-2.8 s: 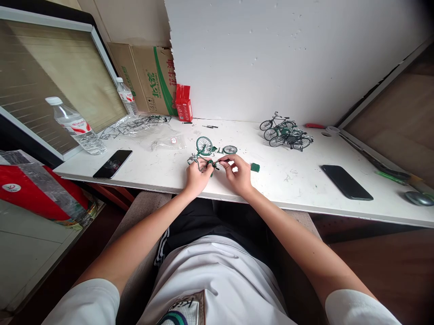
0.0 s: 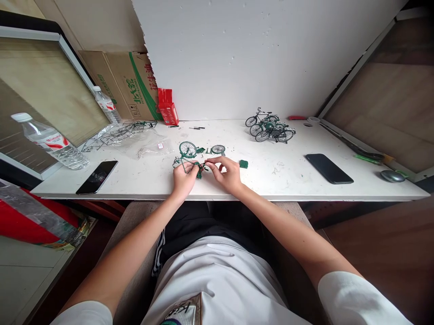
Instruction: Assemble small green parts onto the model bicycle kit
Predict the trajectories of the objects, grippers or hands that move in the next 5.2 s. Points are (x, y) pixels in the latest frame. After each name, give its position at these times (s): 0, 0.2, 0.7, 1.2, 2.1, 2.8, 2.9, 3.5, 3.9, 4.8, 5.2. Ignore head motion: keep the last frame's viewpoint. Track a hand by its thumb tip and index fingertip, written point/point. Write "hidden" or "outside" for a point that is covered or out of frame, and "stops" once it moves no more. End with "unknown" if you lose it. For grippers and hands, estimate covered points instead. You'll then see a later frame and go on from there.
right hand: (208, 163)/(207, 164) (207, 164)/(207, 164) (211, 162)/(206, 163) (216, 164)/(206, 165) (207, 161)/(211, 169) (208, 160)/(215, 175) (208, 159)/(215, 175) (206, 165)/(205, 166) (205, 165)/(203, 166) (205, 164)/(209, 172) (205, 168)/(206, 168)

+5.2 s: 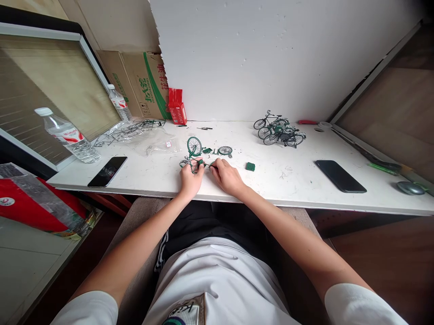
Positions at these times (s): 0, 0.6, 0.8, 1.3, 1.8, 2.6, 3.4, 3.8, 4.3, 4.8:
right hand: (212, 168)/(213, 169) (211, 168)/(214, 170) (211, 167)/(214, 171) (212, 169)/(214, 170) (212, 167)/(215, 171) (213, 167)/(214, 169) (213, 166)/(215, 169) (215, 163)/(217, 168) (217, 162)/(224, 163) (213, 168)/(217, 167)

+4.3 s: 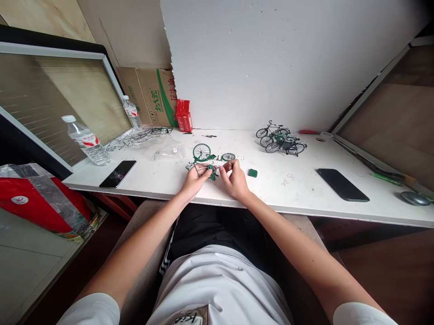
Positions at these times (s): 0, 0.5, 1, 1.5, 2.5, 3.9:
right hand: (221, 167)/(227, 169) (217, 173)/(220, 172) (220, 173)/(226, 178) (219, 173)/(226, 177) (218, 174)/(225, 179) (220, 180)/(227, 179)

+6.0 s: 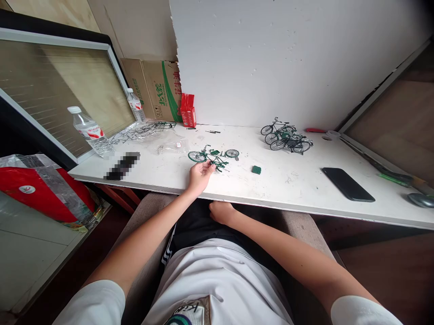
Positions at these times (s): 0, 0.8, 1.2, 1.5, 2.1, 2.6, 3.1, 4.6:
partly assembled green model bicycle: (207, 160) (208, 159) (211, 160) (209, 160) (210, 158) (215, 158) (219, 160) (216, 158)
right hand: (210, 215)/(212, 212) (227, 173)/(219, 172) (224, 172)/(221, 172) (227, 170)/(223, 170) (223, 172)/(221, 172) (222, 172)/(220, 164) (222, 173)/(220, 163) (221, 176)/(218, 171)

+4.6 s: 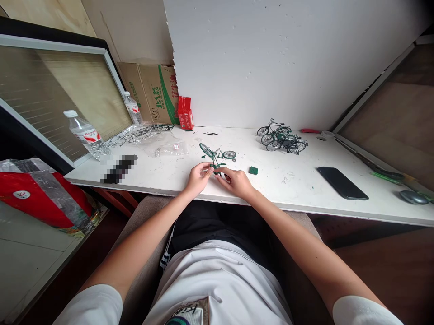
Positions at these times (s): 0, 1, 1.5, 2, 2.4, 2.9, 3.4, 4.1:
partly assembled green model bicycle: (213, 160) (211, 160) (213, 161) (213, 161) (214, 161) (211, 161) (204, 160) (205, 159)
left hand: (214, 167)/(213, 164) (214, 165)/(211, 162) (215, 167)/(213, 164) (215, 167)/(214, 163) (215, 167)/(214, 164) (211, 163)/(211, 163) (205, 160)/(203, 161) (204, 160)/(204, 161)
right hand: (218, 177)/(216, 173) (222, 176)/(217, 173) (220, 177)/(219, 178) (220, 179)/(218, 175) (219, 181)/(217, 177) (221, 174)/(219, 170) (230, 159)/(229, 156) (222, 158)/(219, 157)

